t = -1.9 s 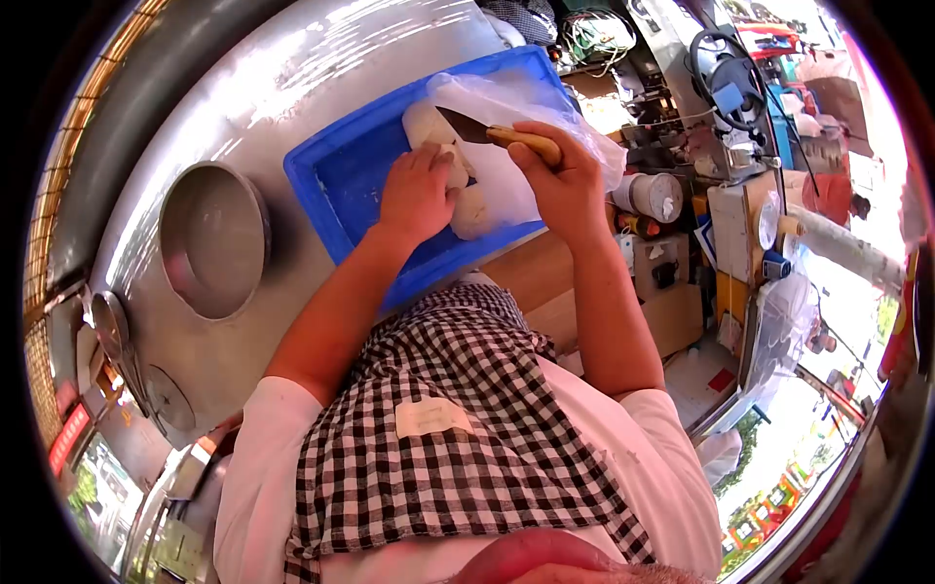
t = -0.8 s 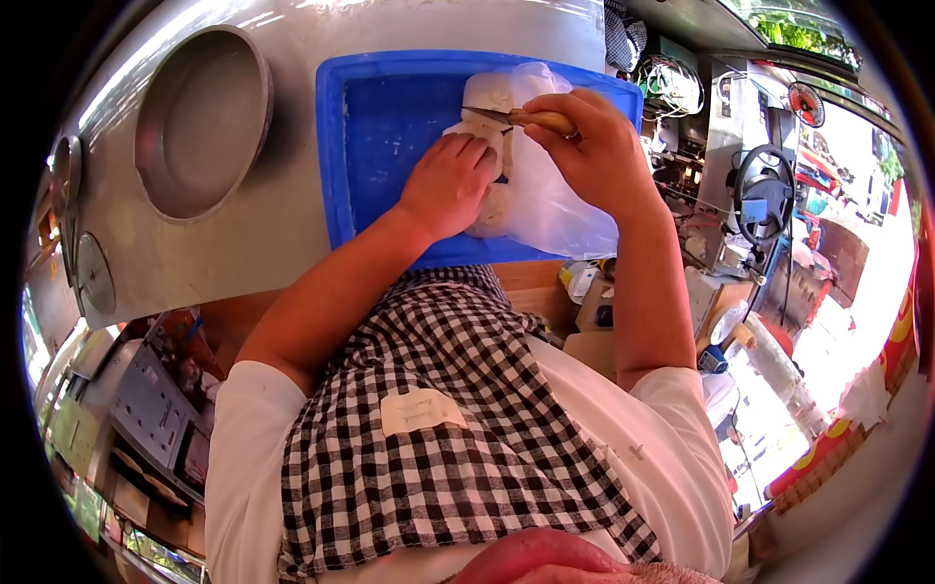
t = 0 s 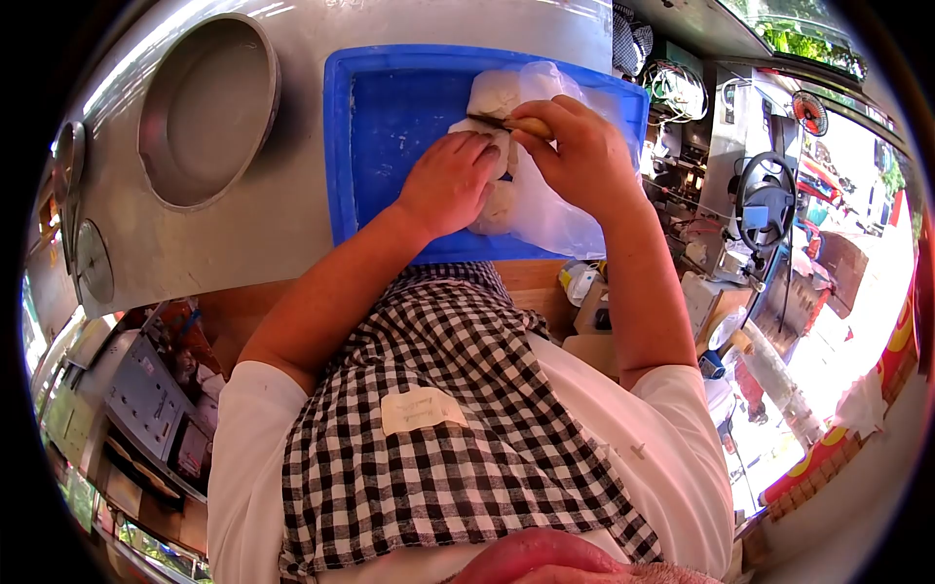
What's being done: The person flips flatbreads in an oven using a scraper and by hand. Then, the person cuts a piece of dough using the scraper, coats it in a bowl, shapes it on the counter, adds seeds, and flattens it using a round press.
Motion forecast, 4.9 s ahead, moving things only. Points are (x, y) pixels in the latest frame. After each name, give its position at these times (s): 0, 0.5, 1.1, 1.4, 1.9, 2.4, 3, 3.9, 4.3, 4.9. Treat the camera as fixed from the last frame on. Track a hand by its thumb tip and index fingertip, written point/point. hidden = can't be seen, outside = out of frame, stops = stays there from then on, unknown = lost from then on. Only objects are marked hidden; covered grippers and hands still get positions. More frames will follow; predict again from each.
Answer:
metal scraper with wooden handle: (511, 124) (516, 118) (581, 166) (566, 186) (556, 177) (559, 175) (556, 176) (561, 168) (556, 168) (586, 208)
left hand: (487, 183)/(496, 151) (455, 184)/(456, 137) (484, 184)/(511, 159) (487, 185)/(514, 165) (483, 183)/(509, 164) (482, 181)/(504, 161) (471, 180)/(496, 156) (455, 175)/(471, 132) (464, 183)/(484, 137) (486, 183)/(508, 169)
right hand: (520, 133)/(520, 116) (518, 116)/(517, 104) (601, 164)/(605, 159) (581, 184)/(587, 183) (571, 177)/(580, 175) (574, 176)/(586, 173) (568, 176)/(583, 175) (575, 161)/(580, 164) (576, 162)/(574, 163) (609, 209)/(606, 209)

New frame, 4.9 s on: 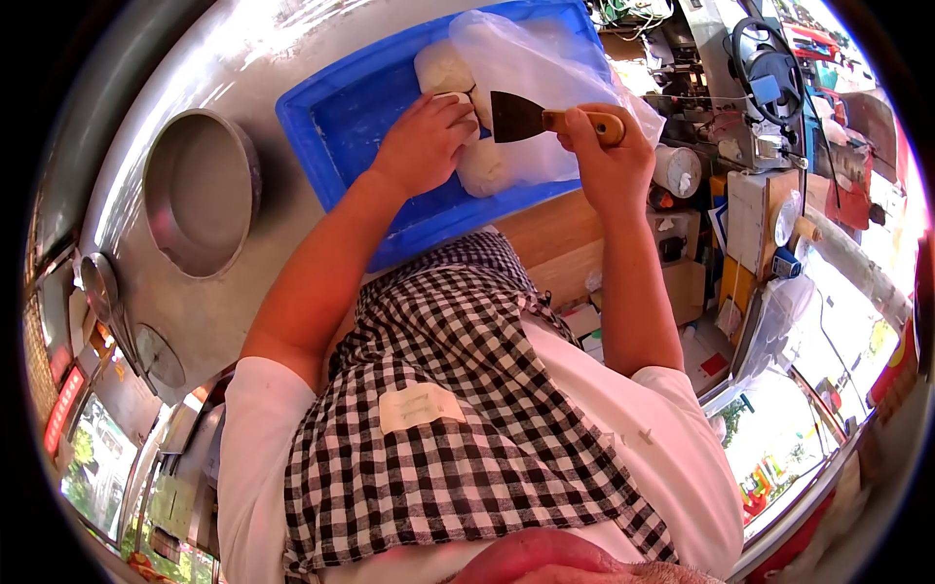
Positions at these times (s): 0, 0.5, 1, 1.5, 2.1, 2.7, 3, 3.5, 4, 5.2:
metal scraper with wooden handle: (552, 121) (523, 158) (507, 167) (502, 168) (490, 159) (488, 154) (503, 170) (507, 157) (514, 136) (369, 148)
piece of white dough: (454, 118) (446, 122) (448, 121) (448, 122) (449, 121) (451, 122) (451, 120) (449, 118) (443, 117) (269, 176)
left hand: (460, 144)/(474, 123) (445, 154)/(457, 139) (449, 146)/(460, 137) (443, 138)/(455, 131) (440, 140)/(453, 125) (440, 138)/(453, 125) (439, 139)/(453, 124) (446, 132)/(443, 99) (440, 129)/(426, 93) (224, 158)/(262, 133)
right hand: (573, 111)/(575, 114) (539, 155)/(548, 152) (508, 173)/(532, 171) (503, 171)/(531, 175) (492, 160)/(520, 165) (489, 156)/(517, 159) (504, 180)/(522, 180) (515, 168)/(531, 162) (522, 142)/(530, 139) (403, 161)/(407, 134)

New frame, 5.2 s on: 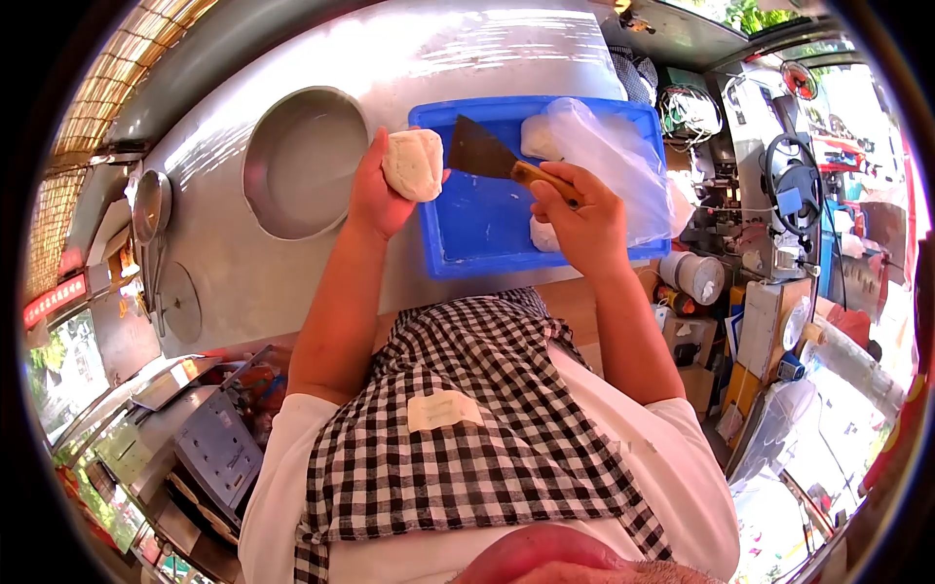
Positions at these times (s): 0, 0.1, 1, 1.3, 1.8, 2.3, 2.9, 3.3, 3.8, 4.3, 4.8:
metal scraper with wooden handle: (516, 169) (504, 162) (368, 149) (357, 165) (371, 147) (354, 149) (283, 182) (261, 198) (256, 210) (258, 203) (253, 210)
piece of white dough: (412, 164) (367, 158) (310, 165) (318, 168) (323, 175) (300, 169) (224, 247) (219, 251) stops
left hand: (385, 130)/(418, 129) (340, 130)/(369, 125) (310, 177)/(292, 158) (319, 181)/(300, 165) (317, 164)/(315, 165) (275, 165)/(292, 158) (209, 253)/(197, 250) (219, 244)/(204, 231) (220, 252)/(206, 230) (214, 265)/(195, 247) (195, 276)/(184, 262)
right hand: (540, 185)/(542, 170) (518, 177)/(523, 165) (336, 149)/(359, 146) (329, 163)/(346, 160) (346, 144)/(364, 140) (325, 155)/(349, 150) (247, 207)/(261, 196) (225, 221)/(237, 210) (226, 230)/(238, 222) (237, 240)/(249, 225) (201, 275)/(195, 250)

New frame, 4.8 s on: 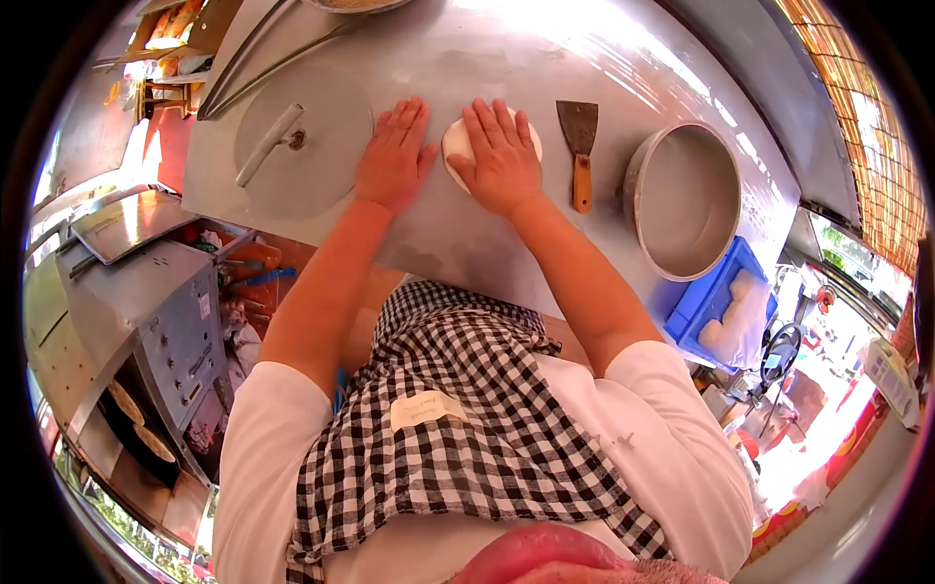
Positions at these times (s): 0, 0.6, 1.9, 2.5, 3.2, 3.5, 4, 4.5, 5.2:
left hand: (433, 143)/(427, 106) (422, 138)/(422, 105) (422, 136)/(423, 105) (427, 140)/(426, 110) (299, 104)/(282, 83) (298, 115)/(285, 114) (300, 112)/(283, 108) (302, 112)/(285, 108) (296, 120)/(288, 110)
right hand: (455, 155)/(470, 112) (485, 123)/(471, 131) (484, 96)/(467, 113) (512, 102)/(489, 109) (553, 137)/(525, 138) (599, 166)/(591, 160) (670, 193)/(677, 193) (560, 144)/(545, 140) (568, 128)/(546, 128)

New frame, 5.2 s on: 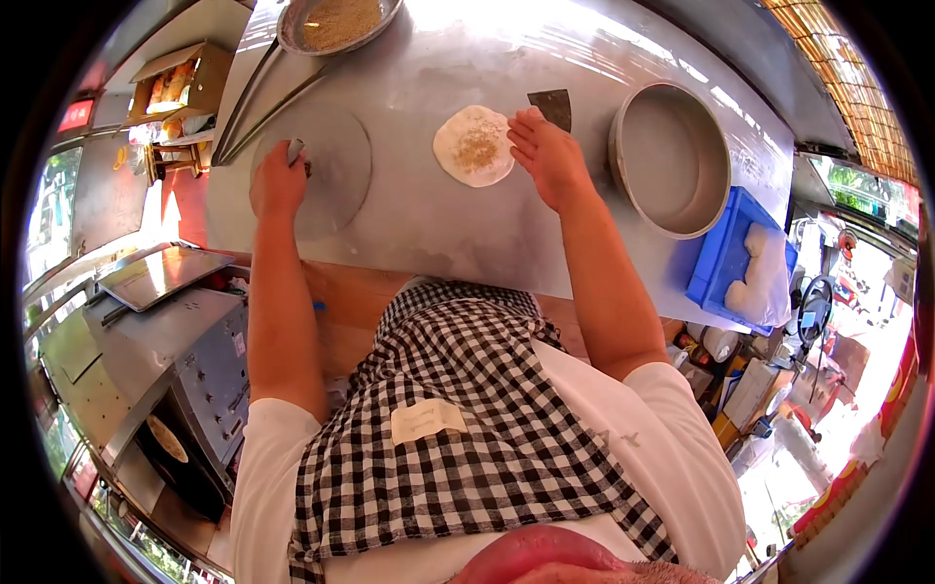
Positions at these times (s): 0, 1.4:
round metal press with handle: (311, 169) (476, 148)
left hand: (298, 151)/(290, 145) (457, 147)/(443, 99)
right hand: (531, 109)/(517, 117) (495, 139)/(499, 106)

